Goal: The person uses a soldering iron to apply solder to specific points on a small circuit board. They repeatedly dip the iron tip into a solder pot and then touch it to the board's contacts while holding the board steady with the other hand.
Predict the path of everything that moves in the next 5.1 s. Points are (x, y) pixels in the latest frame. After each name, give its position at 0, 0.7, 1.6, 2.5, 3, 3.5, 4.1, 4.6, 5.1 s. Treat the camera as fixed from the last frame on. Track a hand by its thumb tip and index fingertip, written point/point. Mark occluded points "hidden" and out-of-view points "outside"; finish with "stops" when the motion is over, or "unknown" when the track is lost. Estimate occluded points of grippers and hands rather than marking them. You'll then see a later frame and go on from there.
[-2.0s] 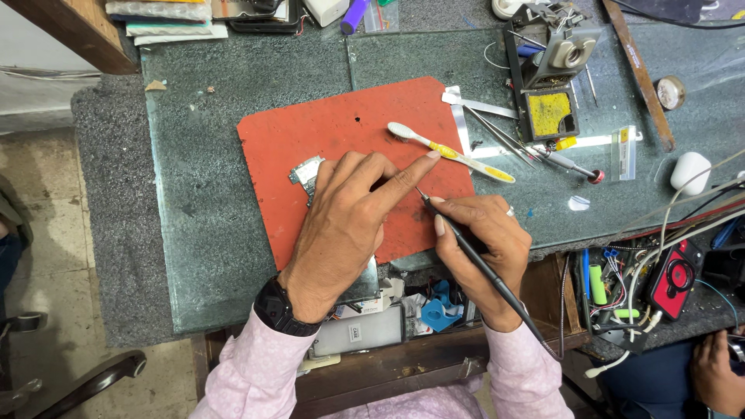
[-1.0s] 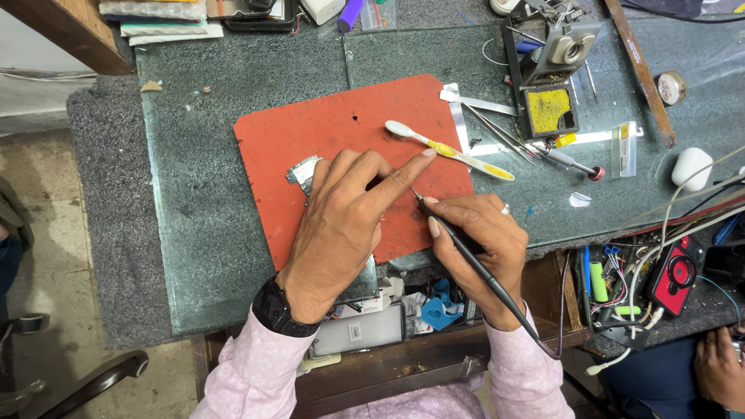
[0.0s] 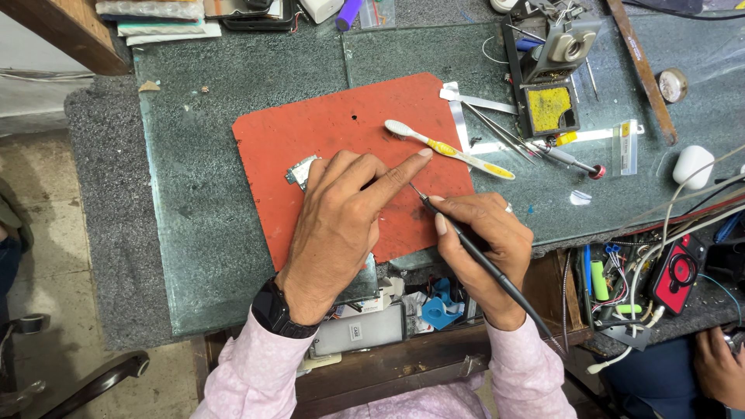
black soldering iron: (476, 256) (476, 258) (474, 260) (475, 254) (474, 254) (473, 252) (543, 241) (515, 241) (399, 248)
small green circuit board: (302, 173) (302, 173) (302, 173) (302, 173) (302, 173) (302, 173) (302, 173) (294, 186) (294, 187)
small round solder tin: hidden hidden hidden hidden hidden hidden (413, 167) (381, 171) (381, 171)
left hand: (372, 199)/(423, 149) (373, 201)/(423, 151) (377, 198)/(428, 152) (375, 201)/(423, 149) (373, 202)/(423, 149) (376, 198)/(427, 149) (396, 187)/(406, 141) (311, 219)/(279, 152) (309, 229)/(285, 164)
right hand: (439, 221)/(438, 199) (438, 218)/(435, 198) (438, 218)/(437, 199) (439, 216)/(439, 198) (440, 214)/(440, 196) (439, 213)/(438, 195) (522, 204)/(504, 193) (484, 204)/(467, 192) (366, 226)/(359, 201)

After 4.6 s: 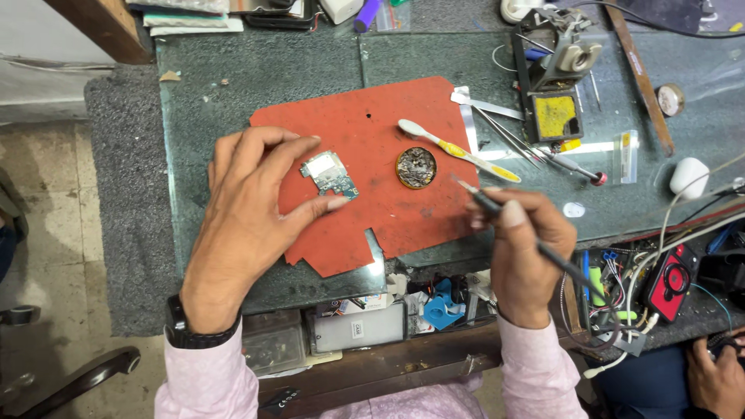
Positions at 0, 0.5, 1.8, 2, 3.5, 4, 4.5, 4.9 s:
black soldering iron: (538, 244) (425, 244) (404, 263) stops
left hand: (341, 209)/(316, 142) (337, 219)/(319, 155) (331, 221)/(318, 161) stops
right hand: (509, 207)/(492, 195) (394, 221)/(389, 196) (373, 233)/(365, 211) stops

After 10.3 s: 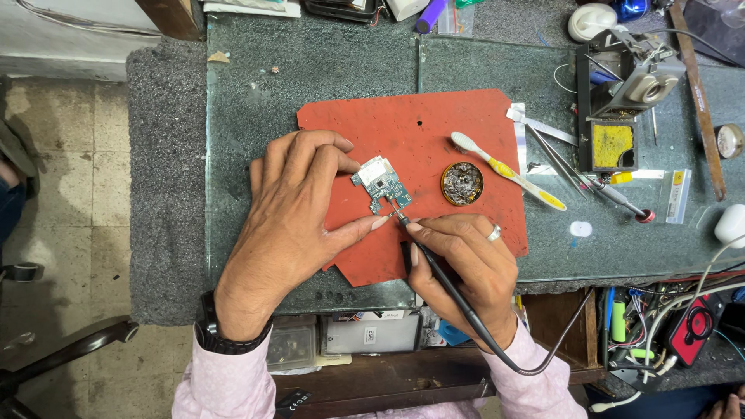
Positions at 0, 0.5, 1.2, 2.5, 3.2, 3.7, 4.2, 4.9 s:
black soldering iron: (445, 279) (443, 278) (446, 281) (469, 284) (483, 289) (457, 290) (446, 286) (446, 285)
left hand: (378, 229)/(352, 169) (380, 228)/(353, 169) (379, 228)/(355, 168) (374, 226)/(362, 160) (381, 226)/(375, 161) (353, 199)/(382, 151) (364, 198)/(382, 161) (364, 199)/(382, 162)
right hand: (418, 246)/(417, 229) (413, 246)/(413, 227) (417, 246)/(417, 229) (444, 245)/(440, 218) (462, 240)/(447, 213) (423, 245)/(426, 227) (412, 243)/(413, 226) (412, 242)/(412, 227)

